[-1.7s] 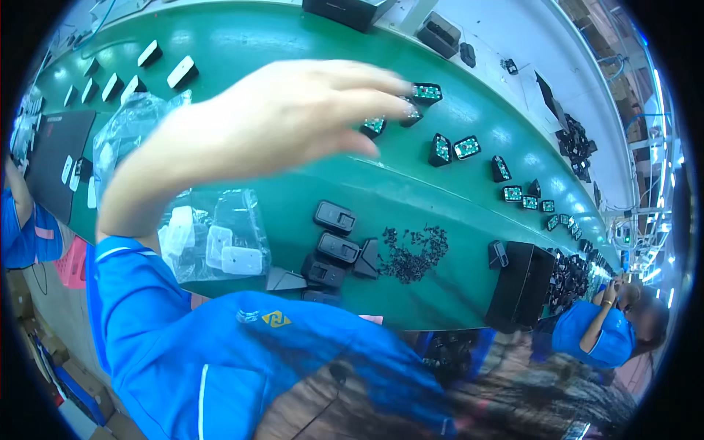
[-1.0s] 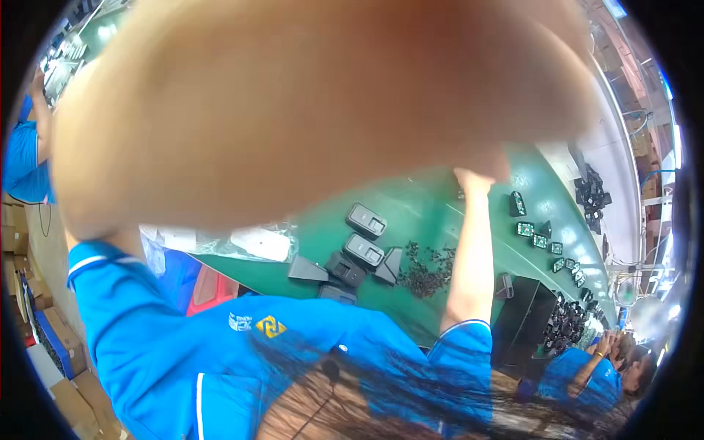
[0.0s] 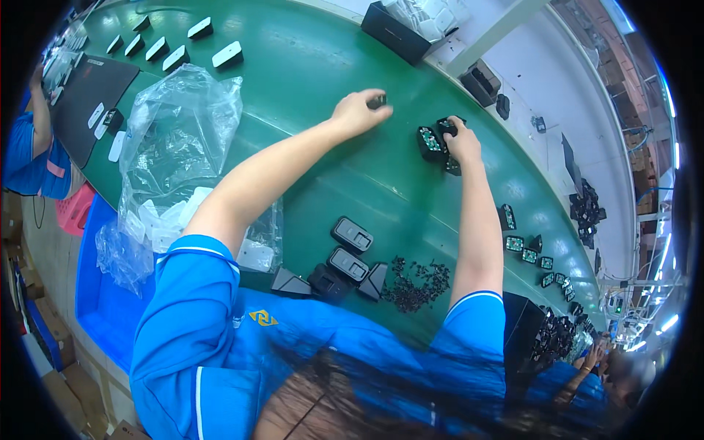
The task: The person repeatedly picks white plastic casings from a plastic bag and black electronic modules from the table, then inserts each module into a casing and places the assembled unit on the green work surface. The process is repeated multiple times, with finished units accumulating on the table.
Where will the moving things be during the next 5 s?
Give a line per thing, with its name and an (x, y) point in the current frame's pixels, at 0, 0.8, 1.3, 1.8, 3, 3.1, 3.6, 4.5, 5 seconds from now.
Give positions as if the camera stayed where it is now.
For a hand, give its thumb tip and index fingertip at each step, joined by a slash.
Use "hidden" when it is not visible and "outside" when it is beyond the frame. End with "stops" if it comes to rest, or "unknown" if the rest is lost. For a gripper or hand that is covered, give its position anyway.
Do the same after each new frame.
black electronic module: (376, 101) (474, 373) hidden hidden hidden hidden hidden hidden hidden
bunch of black electronic modules: (440, 143) (454, 415) hidden hidden hidden hidden hidden hidden hidden
white plastic casing: hidden hidden hidden hidden (224, 217) (241, 229) (308, 294) (354, 309) (373, 295)
left hand: (390, 117)/(387, 99) (476, 385)/(483, 367) (440, 383)/(445, 360) (404, 351)/(421, 343) (212, 224)/(221, 202) (233, 234)/(243, 212) (295, 290)/(303, 282) (347, 302)/(347, 301) (371, 289)/(365, 289)
right hand: (445, 137)/(451, 120) (471, 392)/(480, 385) (438, 383)/(442, 385) (459, 368)/(458, 375) (267, 218)/(257, 191) (259, 226)/(256, 202) (449, 226)/(452, 222) (467, 317)/(486, 304) (487, 337)/(502, 329)

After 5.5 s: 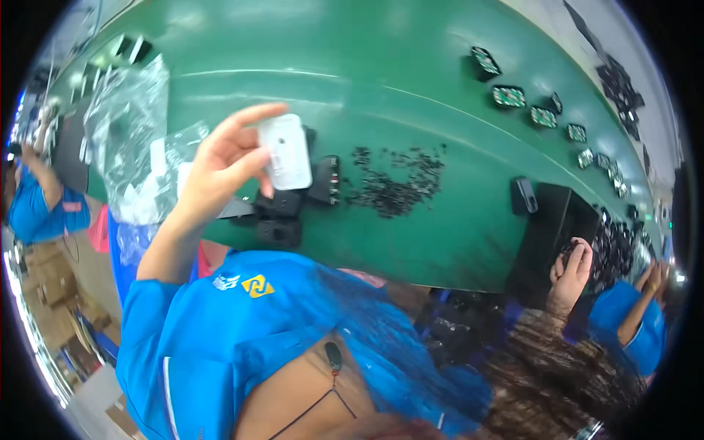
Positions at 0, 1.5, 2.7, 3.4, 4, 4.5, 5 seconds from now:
white plastic casing: (285, 152) (202, 142) (216, 145) (211, 145) (214, 158) (249, 113) (302, 47)
black electronic module: (484, 64) (484, 64) (484, 64) (484, 64) (484, 64) (484, 64) (432, 39)
small black pin: hidden (340, 135) (289, 138) (287, 140) (272, 147) (267, 110) (315, 44)
left hand: (269, 157)/(282, 115) (258, 143)/(265, 128) (266, 142)/(277, 134) (266, 152)/(266, 147) (264, 155)/(270, 151) (253, 97)/(262, 90) (315, 32)/(317, 29)
right hand: (574, 239)/(568, 235) (340, 138)/(346, 136) (293, 148)/(300, 143) (284, 144)/(296, 149) (279, 153)/(292, 144) (324, 90)/(342, 74) (435, 42)/(443, 30)

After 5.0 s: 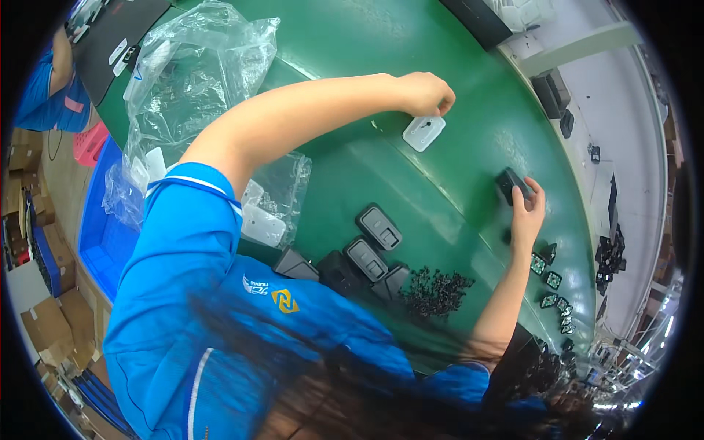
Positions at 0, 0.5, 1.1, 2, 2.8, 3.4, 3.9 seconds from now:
white plastic casing: (424, 131) (434, 131) (441, 125) (452, 117) (421, 88) stops
black electronic module: (512, 185) (489, 176) (432, 128) (459, 113) (418, 100) stops
white plastic casing: (216, 146) (216, 146) (216, 146) (216, 146) (216, 146) (237, 130) (360, 201)
left hand: (436, 117)/(438, 113) (422, 141)/(434, 120) (404, 114)/(442, 116) (440, 109)/(446, 94) (378, 93)/(358, 75) (230, 149)/(223, 135) (345, 215)/(361, 199)
right hand: (511, 189)/(522, 180) (493, 191)/(503, 169) (447, 143)/(454, 119) (466, 117)/(468, 109) (436, 292)/(452, 276) (445, 279)/(448, 276) (455, 271)/(458, 264)

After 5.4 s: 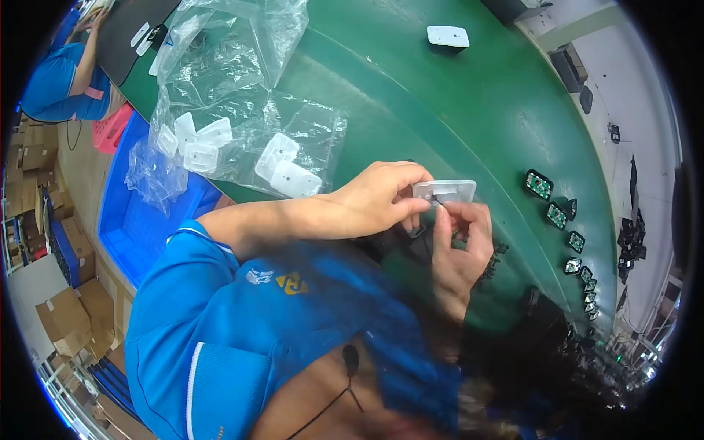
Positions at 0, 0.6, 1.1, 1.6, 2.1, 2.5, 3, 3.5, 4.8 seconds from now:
white plastic casing: (444, 191) (445, 195) (442, 199) (391, 127) (399, 135) (408, 139) hidden hidden (437, 63)
black electronic module: (538, 184) (538, 184) (538, 184) (530, 173) (483, 175) (468, 163) (400, 134) (414, 130) (434, 76)
small black pin: (436, 199) (441, 199) (431, 200) (388, 123) (401, 132) (411, 139) hidden hidden hidden
left hand: (426, 204)/(429, 198) (431, 203)/(428, 198) (420, 201)/(428, 191) (382, 106)/(395, 105) (397, 154)/(398, 119) (387, 137)/(410, 119) (368, 142)/(402, 126) (389, 143)/(408, 111) (269, 148)/(275, 136)
right hand: (439, 209)/(447, 207) (446, 207)/(468, 200) (440, 201)/(456, 197) (516, 180)/(533, 164) (493, 186)/(502, 166) (471, 179)/(480, 154) (419, 151)/(416, 125) (421, 131)/(420, 113) (454, 257)/(466, 240)

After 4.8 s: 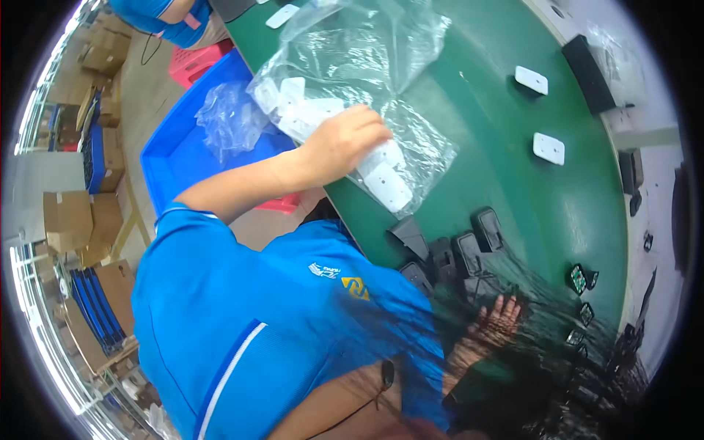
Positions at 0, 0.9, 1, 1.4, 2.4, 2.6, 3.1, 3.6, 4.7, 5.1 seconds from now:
white plastic casing: hidden hidden hidden hidden (298, 32) (392, 94) (489, 257) (482, 244) (506, 233) (507, 205)
large clear plastic bag: (347, 60) (319, 8) (305, 12) (318, 56) (364, 57) stops
small clear bag of white casings: (401, 163) (297, 66) (313, 66) (386, 120) (393, 127) stops
left hand: (379, 146)/(390, 139) (329, 39)/(325, 26) (343, 94)/(347, 83) (297, 121)/(303, 109) (296, 31)/(299, 22) (391, 82)/(410, 66) (495, 254)/(508, 250) (491, 243)/(497, 234) (505, 226)/(511, 206) (489, 202)/(496, 201)
right hand: (486, 307)/(501, 296) (384, 122)/(399, 82) (344, 126)/(353, 55) (405, 144)/(391, 128) (540, 307)/(548, 302) (515, 307)/(525, 303) (528, 307)/(532, 306) (501, 244)/(514, 233) (529, 216)/(534, 215) (530, 219)/(535, 218)

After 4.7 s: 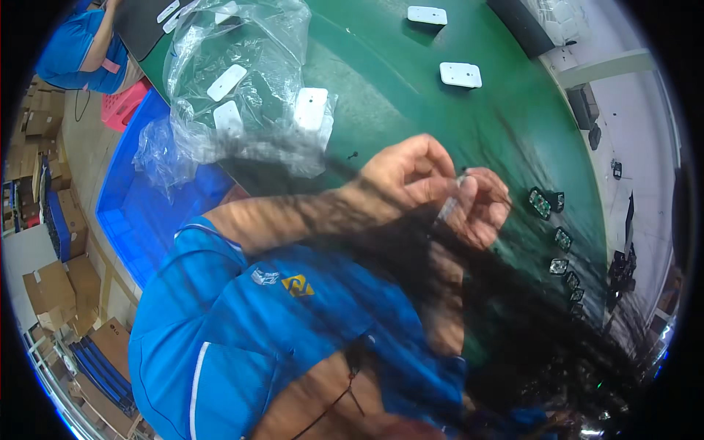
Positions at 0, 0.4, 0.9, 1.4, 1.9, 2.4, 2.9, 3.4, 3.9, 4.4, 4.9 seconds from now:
white plastic casing: (450, 205) (444, 175) (438, 168) (436, 176) (428, 187) (386, 133) (391, 143) (404, 146) (429, 137) (451, 130) (470, 124)
black electronic module: (539, 203) (539, 203) (539, 203) (539, 203) (539, 203) (532, 190) (492, 198) (461, 169) (409, 152) (410, 151) (465, 134)
small black pin: hidden (476, 178) (429, 176) (431, 181) (421, 186) (385, 128) (389, 137) (408, 148) hidden hidden hidden
left hand: (445, 199)/(449, 176) (424, 178)/(433, 173) (421, 177)/(426, 174) (422, 186)/(420, 179) (411, 188)/(421, 180) (377, 114)/(385, 112) (388, 159)/(393, 123) (385, 146)/(408, 121) (369, 151)/(405, 136) (381, 158)/(406, 130) (466, 120)/(461, 110)
right hand: (471, 182)/(477, 179) (473, 184)/(478, 182) (432, 185)/(444, 186) (433, 185)/(459, 177) (427, 192)/(441, 188) (519, 186)/(534, 175) (503, 203)/(511, 194) (463, 189)/(475, 162) (416, 165)/(416, 136) (416, 161)/(418, 134) (525, 177)/(527, 167)

